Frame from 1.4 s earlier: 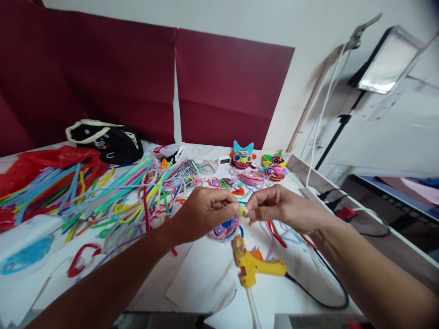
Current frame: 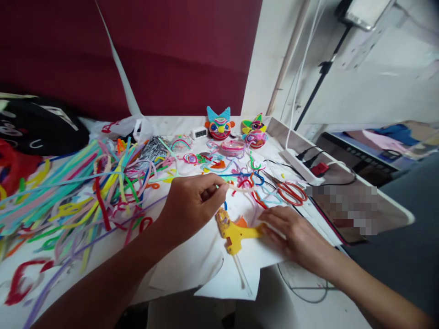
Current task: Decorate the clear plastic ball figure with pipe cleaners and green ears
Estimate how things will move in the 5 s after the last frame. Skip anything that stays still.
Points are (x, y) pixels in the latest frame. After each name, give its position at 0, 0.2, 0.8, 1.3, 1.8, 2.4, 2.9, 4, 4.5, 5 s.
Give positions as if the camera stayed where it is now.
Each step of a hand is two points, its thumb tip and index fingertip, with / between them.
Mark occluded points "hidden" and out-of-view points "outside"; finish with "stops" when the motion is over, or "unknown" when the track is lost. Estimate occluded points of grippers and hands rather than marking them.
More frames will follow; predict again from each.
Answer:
red-handled scissors: (284, 189) (284, 189) (291, 188) (291, 218) (257, 223) (246, 215) (248, 219) (275, 211) hidden hidden
short pale pink pipe cleaner: (235, 189) (236, 188) (237, 179) (235, 170) (236, 174) (234, 179) (236, 181) stops
left hand: (225, 188)/(225, 196) (225, 185)/(225, 192) (227, 178)/(229, 184) (224, 171)/(225, 178) (225, 176)/(224, 184) (225, 181)/(227, 190) (226, 183)/(229, 192) (229, 184)/(237, 183) (230, 188)/(237, 184) (230, 186)/(232, 193)
right hand: (267, 228)/(258, 224) (296, 207)/(288, 203) (306, 198)/(295, 186) (283, 233)/(284, 212) (251, 236)/(254, 229) (237, 222)/(243, 218) (230, 218)/(236, 219) (276, 207)/(270, 202) (245, 192)/(235, 192) (245, 188)/(241, 192)

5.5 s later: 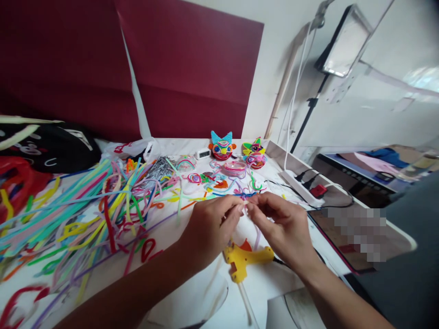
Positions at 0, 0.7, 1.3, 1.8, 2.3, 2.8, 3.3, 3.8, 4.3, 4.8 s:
short pale pink pipe cleaner: (246, 206) (245, 207) (241, 212) (222, 208) (231, 212) (236, 213) (236, 216) (234, 214) (235, 209) (218, 218)
decorated clear plastic ball figure: hidden hidden (205, 227) (200, 226) (204, 226) (207, 225) (208, 224) (207, 223) (204, 217) (197, 212)
left hand: (240, 206)/(244, 212) (238, 209)/(240, 218) (197, 204)/(201, 201) (205, 248)/(204, 206) (206, 258)/(206, 206) (209, 255)/(206, 205) (209, 248)/(208, 207) (207, 244)/(203, 203) (205, 242)/(195, 194) (204, 233)/(193, 194)
right hand: (249, 207)/(246, 211) (244, 215)/(248, 211) (236, 213)/(244, 215) (220, 208)/(229, 212) (231, 213)/(238, 216) (236, 215)/(244, 221) (235, 218)/(241, 221) (234, 218)/(240, 219) (235, 208)/(238, 213) (219, 218)/(223, 223)

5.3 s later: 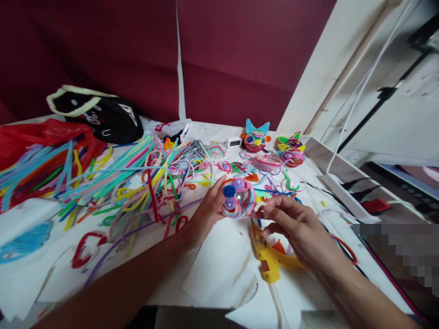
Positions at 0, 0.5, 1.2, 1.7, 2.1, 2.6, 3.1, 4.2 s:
short pale pink pipe cleaner: (260, 207) (264, 214) (268, 228) (263, 207) (248, 207) (245, 209) stops
decorated clear plastic ball figure: (237, 198) (243, 209) (243, 220) (243, 223) stops
left hand: (225, 195)/(227, 176) (230, 196)/(239, 192) (238, 209)/(237, 206) (239, 211)/(236, 207) (237, 211)/(237, 208) (239, 210)/(237, 209) (238, 218)/(238, 208) (238, 221)/(236, 209)
right hand: (263, 206)/(266, 213) (267, 214)/(269, 219) (272, 227)/(271, 233) (262, 209)/(267, 213) (255, 209)/(258, 212) (250, 211)/(255, 217) (251, 209)/(255, 215) (254, 214)/(255, 221)

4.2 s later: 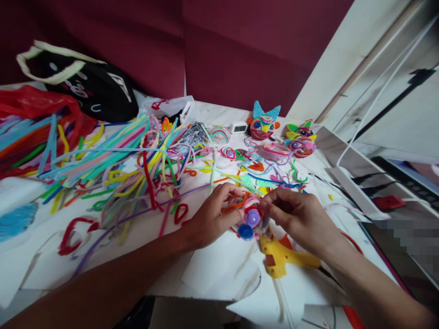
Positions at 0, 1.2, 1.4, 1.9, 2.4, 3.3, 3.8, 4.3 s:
short pale pink pipe cleaner: (252, 201) (264, 192) (266, 195) (264, 206) (270, 229) (332, 268) (329, 250) (318, 247)
decorated clear plastic ball figure: (249, 218) (249, 215) (248, 214) (250, 208) stops
left hand: (244, 212)/(241, 199) (241, 209)/(240, 197) (240, 205)/(240, 196) (235, 198)/(242, 189) (264, 231)/(262, 250) (325, 263)/(312, 269) (323, 258)/(316, 277) (312, 248)/(313, 261)
right hand: (262, 205)/(262, 213) (267, 193)/(271, 199) (267, 192)/(274, 201) (270, 210)/(277, 218) (276, 245)/(280, 247) (335, 282)/(350, 300) (344, 256)/(339, 256) (335, 250)/(331, 261)

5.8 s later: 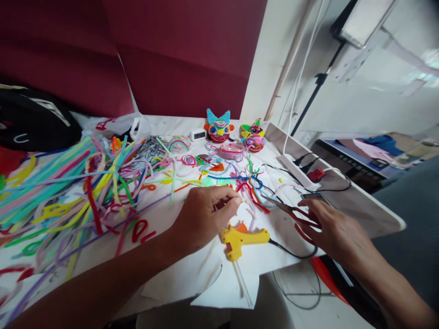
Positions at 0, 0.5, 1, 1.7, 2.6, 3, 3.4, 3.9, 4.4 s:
red-handled scissors: (293, 212) (298, 231) (289, 228) (297, 227) (297, 227) (279, 229) (286, 226) (278, 240) (255, 237)
short pale pink pipe cleaner: (241, 198) (242, 202) (237, 195) (229, 185) (219, 179) (228, 190) (230, 196) stops
left hand: (237, 202)/(240, 211) (238, 207)/(241, 211) (233, 200)/(235, 204) (226, 189)/(226, 193) (213, 180)/(217, 185) (224, 192)/(225, 197) (227, 197)/(227, 202) (228, 197)/(227, 201) (229, 201)/(229, 203)
right hand: (300, 220)/(297, 208) (288, 233)/(285, 225) (294, 231)/(281, 223) (249, 213)/(249, 218) (235, 195)/(233, 201) (284, 225)/(279, 229) (297, 235)/(289, 224) (275, 245)/(270, 232) (246, 244)/(253, 239)

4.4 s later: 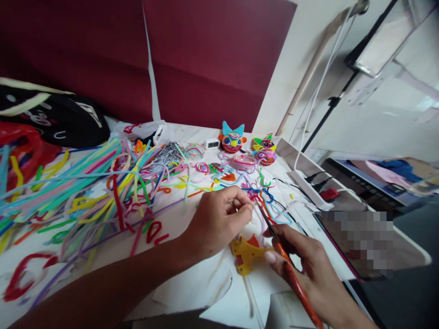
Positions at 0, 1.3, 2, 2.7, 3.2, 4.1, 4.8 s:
red-handled scissors: (280, 249) (273, 242) (294, 232) (297, 256) stops
short pale pink pipe cleaner: (254, 205) (253, 212) (256, 224) (254, 217) (260, 208) (255, 205) (256, 209)
left hand: (250, 211)/(250, 212) (250, 215)/(250, 219) (256, 214)/(254, 220) (250, 215)/(261, 213) (256, 214)/(254, 213) (249, 208)/(250, 211) (247, 210)/(248, 217)
right hand: (264, 257)/(270, 252) (255, 251)/(264, 252) (276, 229)/(282, 231) (278, 224)/(272, 224) (267, 205)/(266, 213) (263, 211)/(259, 217) (259, 212)/(258, 221)

